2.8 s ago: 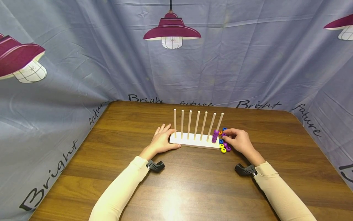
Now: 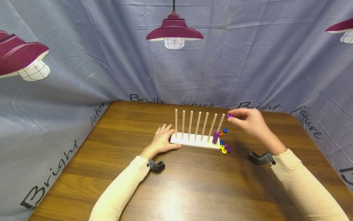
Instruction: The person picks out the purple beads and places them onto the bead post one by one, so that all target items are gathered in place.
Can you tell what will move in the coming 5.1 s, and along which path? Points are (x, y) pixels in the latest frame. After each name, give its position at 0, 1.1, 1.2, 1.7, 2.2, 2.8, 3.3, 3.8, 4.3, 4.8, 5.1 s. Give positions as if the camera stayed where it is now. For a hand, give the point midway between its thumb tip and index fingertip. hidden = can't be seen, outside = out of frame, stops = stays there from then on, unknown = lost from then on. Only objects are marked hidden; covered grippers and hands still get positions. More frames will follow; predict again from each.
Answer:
purple bead: (229, 115) (225, 112) (224, 112) (224, 115) (223, 116) (223, 117) (218, 131) stops
right hand: (232, 117) (227, 113) (227, 113) (227, 116) (226, 117) (227, 118) (227, 119) (229, 121) (232, 130) (233, 142) (233, 145)

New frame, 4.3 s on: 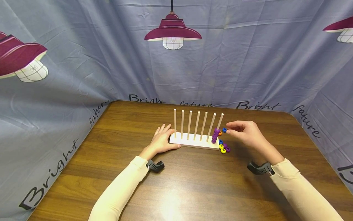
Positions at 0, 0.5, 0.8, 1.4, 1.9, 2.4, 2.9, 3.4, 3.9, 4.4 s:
right hand: (231, 130) (232, 142) (232, 144) (231, 146) (231, 147) stops

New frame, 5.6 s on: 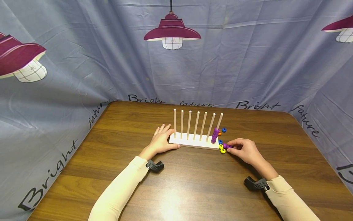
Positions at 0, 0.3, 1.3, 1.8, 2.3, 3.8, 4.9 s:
purple bead: (229, 147) (229, 145) (229, 131) (228, 123) (227, 116) (222, 115) (217, 128)
right hand: (232, 148) (232, 146) (232, 133) (231, 125) (230, 117) (225, 115) (226, 116)

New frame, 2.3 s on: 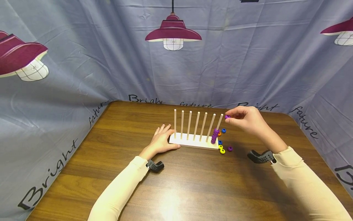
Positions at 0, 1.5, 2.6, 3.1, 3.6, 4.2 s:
purple bead: (227, 117) (222, 116) (217, 128) stops
right hand: (230, 118) (225, 116) (226, 117) (230, 120) (231, 131) (232, 141)

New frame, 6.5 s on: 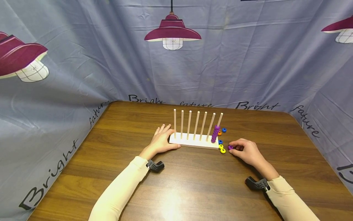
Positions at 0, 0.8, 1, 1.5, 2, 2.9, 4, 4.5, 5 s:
purple bead: (231, 147) (230, 147) (230, 147) (231, 144) (232, 134) (229, 117) (223, 111) (222, 113) (222, 115)
right hand: (234, 149) (234, 148) (234, 148) (234, 146) (235, 136) (232, 118) (225, 112) (225, 114) (225, 116)

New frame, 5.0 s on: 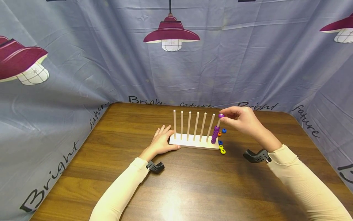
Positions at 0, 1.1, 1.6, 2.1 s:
purple bead: (221, 116) (218, 126) stops

